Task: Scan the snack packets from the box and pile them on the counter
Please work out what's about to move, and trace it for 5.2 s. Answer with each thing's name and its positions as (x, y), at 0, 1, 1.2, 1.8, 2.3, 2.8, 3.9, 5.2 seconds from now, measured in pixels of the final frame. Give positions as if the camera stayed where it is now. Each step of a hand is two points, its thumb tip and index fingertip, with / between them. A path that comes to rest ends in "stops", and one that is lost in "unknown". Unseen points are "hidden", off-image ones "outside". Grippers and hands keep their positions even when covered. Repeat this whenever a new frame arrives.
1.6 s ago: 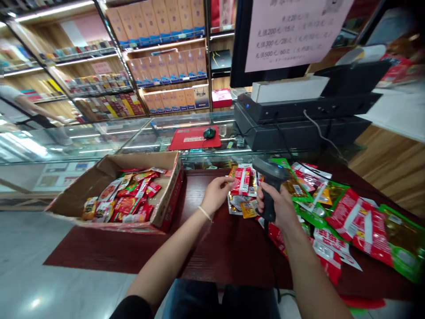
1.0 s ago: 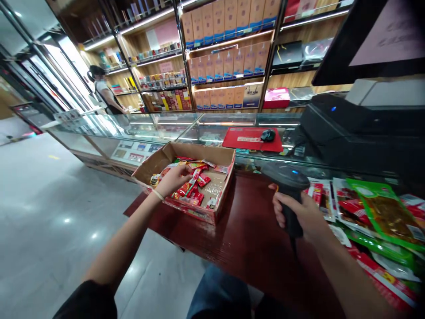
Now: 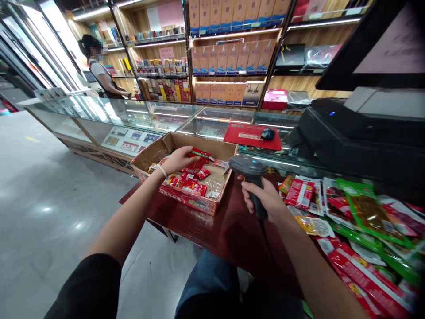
black handheld barcode scanner: (251, 175) (347, 198) (342, 198) (315, 202) (308, 202) outside outside (245, 173)
long red snack packet: (194, 165) (272, 184) (268, 185) (255, 177) (253, 174) (278, 188) (392, 278) (386, 271)
left hand: (200, 159)/(198, 158) (277, 191)/(273, 184) (276, 198)/(276, 189) (268, 187)/(248, 170) (266, 185)/(252, 173) (283, 196)/(278, 189) (396, 258)/(406, 262) (192, 173)/(193, 172)
right hand: (243, 182)/(241, 179) (338, 199)/(330, 199) (332, 201)/(327, 203) (306, 206)/(309, 205) (300, 209)/(301, 210) (404, 244)/(404, 249) outside (235, 179)/(242, 180)

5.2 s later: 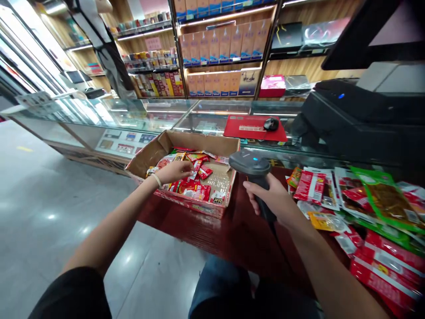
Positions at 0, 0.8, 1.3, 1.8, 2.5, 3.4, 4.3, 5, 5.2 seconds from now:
black handheld barcode scanner: (254, 174) (263, 172) (348, 185) (340, 196) (326, 197) (359, 206) outside (304, 182) (275, 170)
red snack packet with white lettering: (196, 166) (203, 164) (276, 167) (264, 184) (266, 181) (274, 180) (334, 235) (312, 240) (312, 240)
left hand: (193, 175)/(194, 174) (201, 168)/(198, 164) (276, 163)/(276, 156) (260, 171)/(278, 180) (271, 180)/(263, 176) (279, 183)/(273, 177) (340, 230)/(350, 221) (221, 160)/(220, 156) (212, 168)/(212, 167)
right hand: (244, 181)/(250, 181) (253, 182)/(259, 182) (333, 190)/(331, 190) (330, 199)/(330, 204) (318, 204)/(318, 204) (348, 214)/(347, 209) outside (289, 192)/(286, 188) (261, 181)/(262, 179)

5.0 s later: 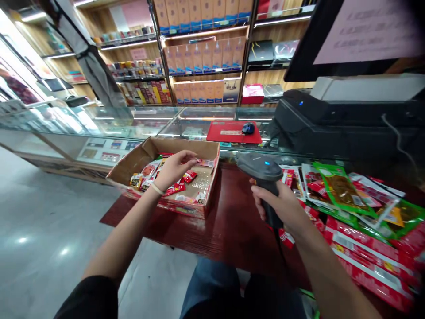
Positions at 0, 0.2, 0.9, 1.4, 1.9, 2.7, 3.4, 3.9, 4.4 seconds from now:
black handheld barcode scanner: (264, 176) (242, 168) (235, 168) (258, 167) (305, 178) (299, 188) (299, 188) (289, 191) (280, 197)
small white snack packet: (201, 196) (201, 196) (200, 198) (205, 164) (256, 168) (245, 184) (240, 179) (240, 176) (239, 175)
left hand: (197, 162)/(198, 158) (193, 170)/(193, 170) (199, 206)/(200, 202) (208, 167)/(201, 166) (257, 168)/(253, 164) (257, 183)/(254, 175) (241, 174)/(246, 174) (243, 179)/(242, 178) (242, 178)/(241, 174)
right hand: (252, 186)/(253, 184) (230, 178)/(234, 177) (225, 177)/(228, 175) (248, 176)/(249, 173) (295, 184)/(294, 186) (291, 192)/(288, 193) (291, 193)/(290, 195) (281, 197)/(284, 200) (273, 203)/(274, 203)

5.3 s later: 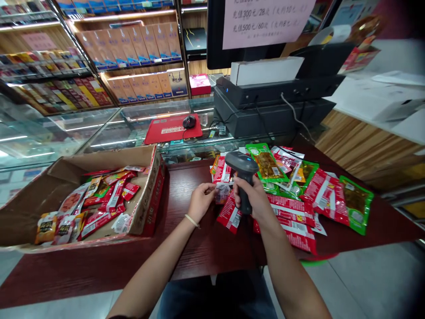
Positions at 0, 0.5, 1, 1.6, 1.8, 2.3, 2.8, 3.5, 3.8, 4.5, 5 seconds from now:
black handheld barcode scanner: (244, 172) (240, 173) (196, 178) (136, 176) (117, 175) (94, 171) (172, 163) (258, 212) (233, 208) (307, 202) (371, 196)
long red snack packet: hidden hidden hidden hidden (112, 174) (87, 166) (137, 156) (203, 181) (196, 181) (228, 177) (274, 161)
left hand: (219, 191)/(219, 189) (207, 191)/(209, 183) (77, 174)/(82, 166) (99, 176)/(105, 171) (105, 180)/(108, 176) (79, 164)/(80, 166) (120, 162)/(126, 152) (210, 189)/(207, 186) (203, 186)/(200, 186) (234, 187)/(226, 176) (285, 162)/(269, 149)
right hand: (235, 178)/(239, 179) (232, 180)/(234, 181) (183, 192)/(194, 191) (120, 194)/(143, 192) (102, 193)/(125, 189) (78, 186)/(102, 179) (158, 179)/(173, 169) (247, 227)/(253, 209) (225, 221)/(232, 202) (296, 215)/(298, 206) (350, 203)/(355, 201)

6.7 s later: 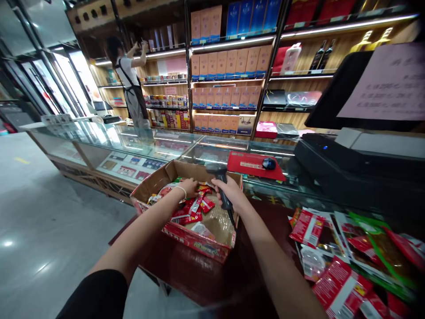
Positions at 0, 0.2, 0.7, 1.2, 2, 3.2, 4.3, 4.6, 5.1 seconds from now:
black handheld barcode scanner: (220, 179) (222, 175) (248, 176) (329, 203) (322, 230) outside (264, 176) (248, 181) (244, 185)
red and yellow snack packet: (203, 189) (202, 188) (204, 164) (260, 166) (265, 203) (340, 234) (336, 236) stops
green-edged snack packet: hidden hidden hidden hidden (185, 190) (185, 190) (185, 190) (185, 190) (178, 185)
left hand: (200, 193)/(197, 185) (201, 194)/(197, 187) (203, 171)/(198, 169) (263, 179)/(258, 176) (267, 212)/(263, 213) (331, 236)/(325, 223) (198, 180)/(198, 176) (195, 192)/(194, 189) (192, 201)/(192, 198)
right hand: (211, 180)/(216, 180) (213, 180)/(218, 179) (240, 183)/(242, 180) (318, 209)/(308, 205) (318, 239)/(318, 236) outside (253, 184)/(254, 184) (240, 189)/(242, 189) (236, 193)/(237, 193)

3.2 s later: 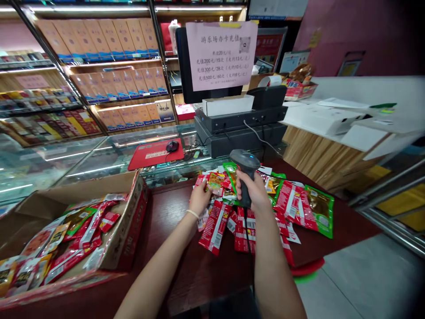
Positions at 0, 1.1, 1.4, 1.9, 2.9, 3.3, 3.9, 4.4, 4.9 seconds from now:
black handheld barcode scanner: (245, 167) (105, 177) (97, 188) (94, 195) (140, 167) (194, 152) (200, 153) (189, 161) (184, 179)
red and yellow snack packet: (216, 183) (207, 189) (207, 189) (207, 189) (207, 189) (207, 189) (207, 189) (207, 189) hidden
green-edged snack packet: (80, 220) (80, 220) (80, 220) (57, 223) (84, 181) (156, 173) (163, 207) (158, 202) (152, 201)
left hand: (211, 188)/(209, 180) (60, 209)/(64, 203) (79, 220)/(80, 216) (82, 231)/(84, 227) (13, 191)/(19, 195) (108, 170)/(115, 173) (166, 183)/(170, 178) (157, 180)/(155, 175) (155, 183)/(152, 176)
right hand: (236, 171)/(239, 173) (88, 193)/(106, 188) (81, 204)/(99, 198) (78, 211)/(95, 205) (127, 181)/(140, 177) (185, 162)/(190, 160) (190, 163)/(195, 162) (181, 173)/(191, 175) (179, 195)/(185, 192)

